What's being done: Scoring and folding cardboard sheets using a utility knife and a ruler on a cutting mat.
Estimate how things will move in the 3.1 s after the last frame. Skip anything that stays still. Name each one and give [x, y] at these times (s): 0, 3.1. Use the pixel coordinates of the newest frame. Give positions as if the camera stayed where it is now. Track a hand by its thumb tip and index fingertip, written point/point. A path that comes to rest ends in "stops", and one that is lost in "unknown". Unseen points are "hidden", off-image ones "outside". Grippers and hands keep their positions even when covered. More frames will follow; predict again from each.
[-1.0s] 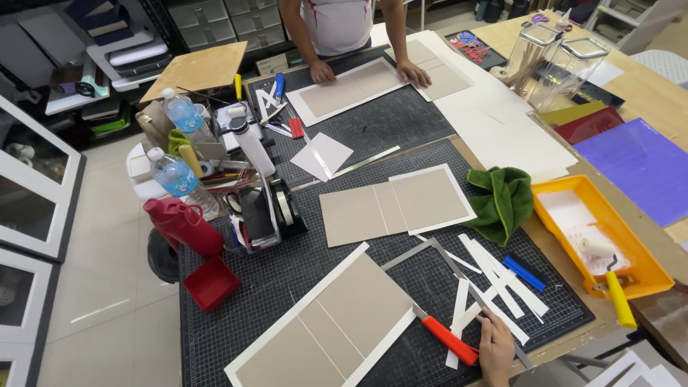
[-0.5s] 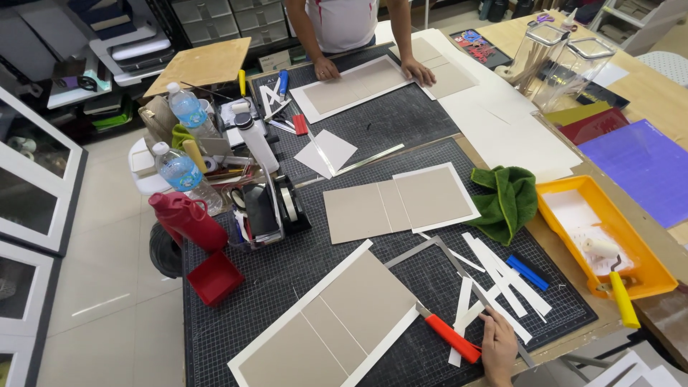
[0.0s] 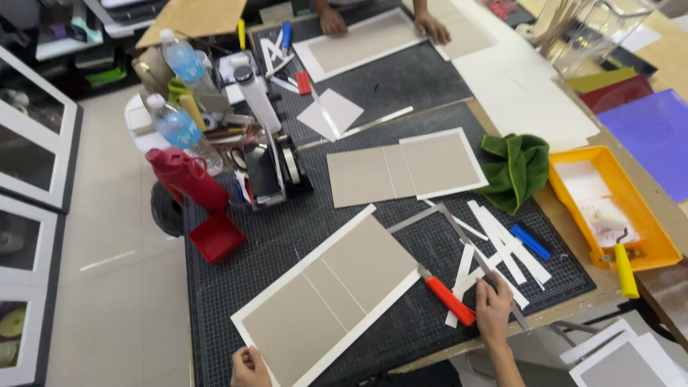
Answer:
red utility knife: [447, 298] [425, 278]
right hand: [481, 286]/[476, 279] [424, 278]/[429, 262]

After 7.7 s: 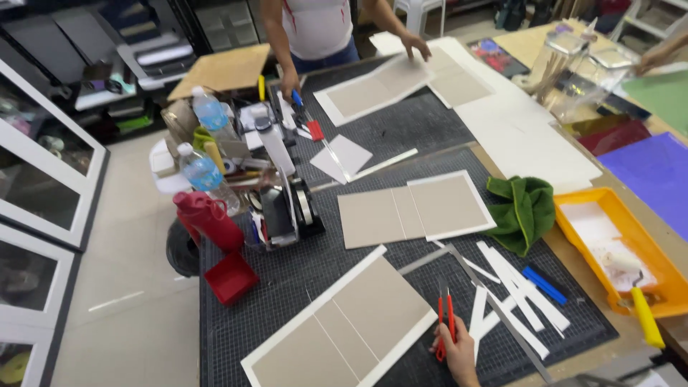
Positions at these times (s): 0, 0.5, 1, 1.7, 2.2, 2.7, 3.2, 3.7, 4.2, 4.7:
red utility knife: [444, 319] [445, 316] [447, 314] [411, 367] [406, 338] [372, 288] [336, 266] [335, 263] [346, 281] [362, 308]
grey cardboard sheet with white border: [344, 328] [343, 334] [345, 323] [346, 322] [345, 332] [334, 339] [337, 346] [335, 341] [343, 343] [344, 343]
right hand: [442, 324]/[440, 318] [442, 318]/[439, 314] [443, 318]/[445, 311] [413, 383]/[412, 354] [403, 340]/[409, 326] [370, 298]/[372, 281] [338, 276]/[333, 259] [342, 273]/[333, 257] [352, 292]/[342, 275] [369, 320]/[358, 301]

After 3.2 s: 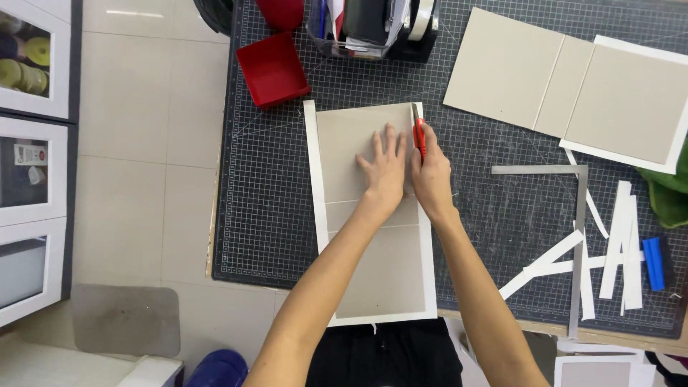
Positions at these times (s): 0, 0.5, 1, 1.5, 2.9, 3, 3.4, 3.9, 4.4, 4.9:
red utility knife: [419, 135] [417, 127] [421, 160] [424, 202] [427, 226] [427, 226] [425, 230] [426, 239] [425, 250] [457, 180]
left hand: [398, 174]/[405, 137] [395, 174]/[409, 135] [402, 197]/[408, 134] [407, 200]/[427, 142] [410, 202]/[424, 136] [411, 203]/[424, 137] [409, 202]/[423, 135] [408, 203]/[422, 136] [404, 205]/[422, 137] [401, 222]/[387, 180]
right hand: [415, 150]/[420, 124] [419, 143]/[418, 117] [421, 176]/[420, 150] [426, 218]/[424, 191] [427, 242]/[429, 215] [428, 243]/[429, 217] [428, 248]/[427, 221] [429, 257]/[426, 229] [430, 269]/[426, 243] [427, 193]/[447, 181]

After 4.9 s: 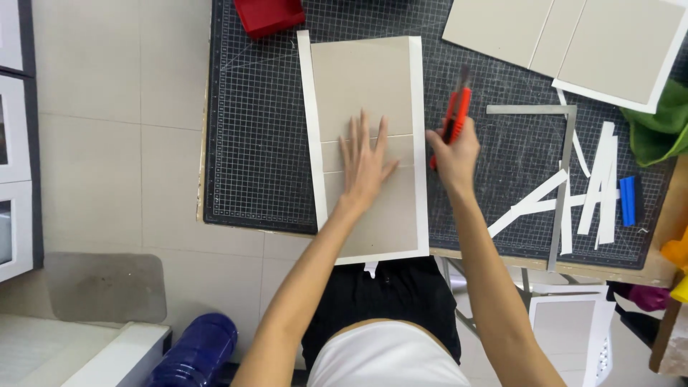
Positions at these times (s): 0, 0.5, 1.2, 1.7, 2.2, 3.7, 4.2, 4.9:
red utility knife: [455, 118] [464, 132] [420, 171] [441, 192] [452, 183] [378, 201] [389, 216] [507, 192]
grey cardboard sheet with white border: [368, 153] [369, 156] [367, 158] [365, 161] [358, 154] [341, 136] [339, 139] [333, 145]
left hand: [398, 163]/[386, 118] [398, 184]/[389, 145] [395, 190]/[419, 127] [394, 188]/[414, 123] [383, 250]/[411, 207] [353, 199]/[385, 169] [354, 202]/[385, 172] [348, 232]/[338, 184]
right hand: [424, 133]/[445, 119] [439, 140]/[456, 136] [421, 186]/[419, 161] [431, 203]/[428, 173] [447, 192]/[456, 164] [392, 225]/[375, 200] [403, 240]/[387, 215] [491, 193]/[512, 178]

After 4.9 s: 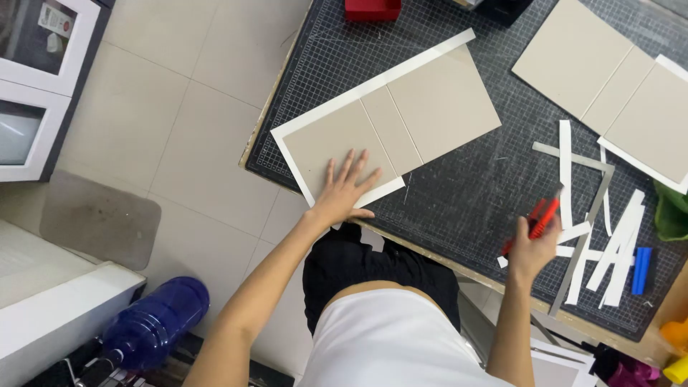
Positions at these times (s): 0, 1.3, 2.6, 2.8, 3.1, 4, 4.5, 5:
red utility knife: [536, 220] [433, 234] [415, 199] [416, 200] [415, 200] [414, 198] [413, 201] [423, 215]
grey cardboard sheet with white border: [389, 131] [365, 92] [394, 136] stops
left hand: [375, 217]/[382, 168] [463, 36]/[477, 42] [396, 187]/[426, 162] [396, 186]/[426, 164] [396, 186]/[426, 164] [391, 186]/[427, 180] [390, 185]/[427, 179] [384, 198]/[423, 165]
right hand: [522, 217]/[545, 209] [425, 250]/[426, 245] [412, 222]/[416, 195] [413, 222]/[417, 196] [413, 223]/[416, 197] [415, 220]/[414, 191] [414, 222]/[413, 193] [417, 231]/[418, 198]

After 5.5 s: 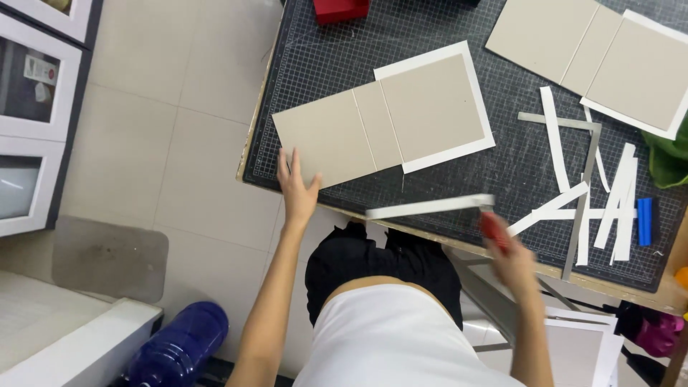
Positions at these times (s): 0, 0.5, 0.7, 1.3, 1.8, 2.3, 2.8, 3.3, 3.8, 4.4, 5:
red utility knife: [493, 229] [504, 212] [517, 223] [547, 319] outside [580, 350] [567, 237] [625, 314] outside [613, 347] [584, 341]
L-shaped metal ruler: [587, 176] [587, 176] [587, 176] [587, 176] [587, 176] [587, 176] [588, 173] outside outside outside [670, 269]
grey cardboard sheet with white border: [377, 127] [402, 121] [423, 103] outside [597, 50] [597, 50] [587, 48] [644, 19] [479, 87] [353, 122] [488, 85]
grey cardboard sheet with white border: [592, 51] [592, 51] [592, 51] [592, 51] [596, 51] [599, 52] [602, 53] [668, 19] [488, 92] [357, 126] [496, 85]
white paper strip: [430, 206] [523, 201] stops
left hand: [319, 177]/[295, 148] [324, 148]/[309, 132] [320, 128]/[308, 111] outside [489, 50]/[489, 16] [535, 87]/[530, 70] [512, 42]/[483, 8] outside [360, 84]/[343, 73] [256, 116]/[246, 109] [396, 95]/[388, 80]
right hand: [489, 242]/[493, 216] [491, 218]/[501, 211] [504, 228]/[515, 220] [534, 314]/[541, 313] [519, 379]/[519, 384] [562, 348]/[569, 354] [547, 249]/[570, 244] [598, 296]/[614, 304] [626, 368]/[642, 386] [587, 322]/[631, 336] [562, 315]/[590, 332]

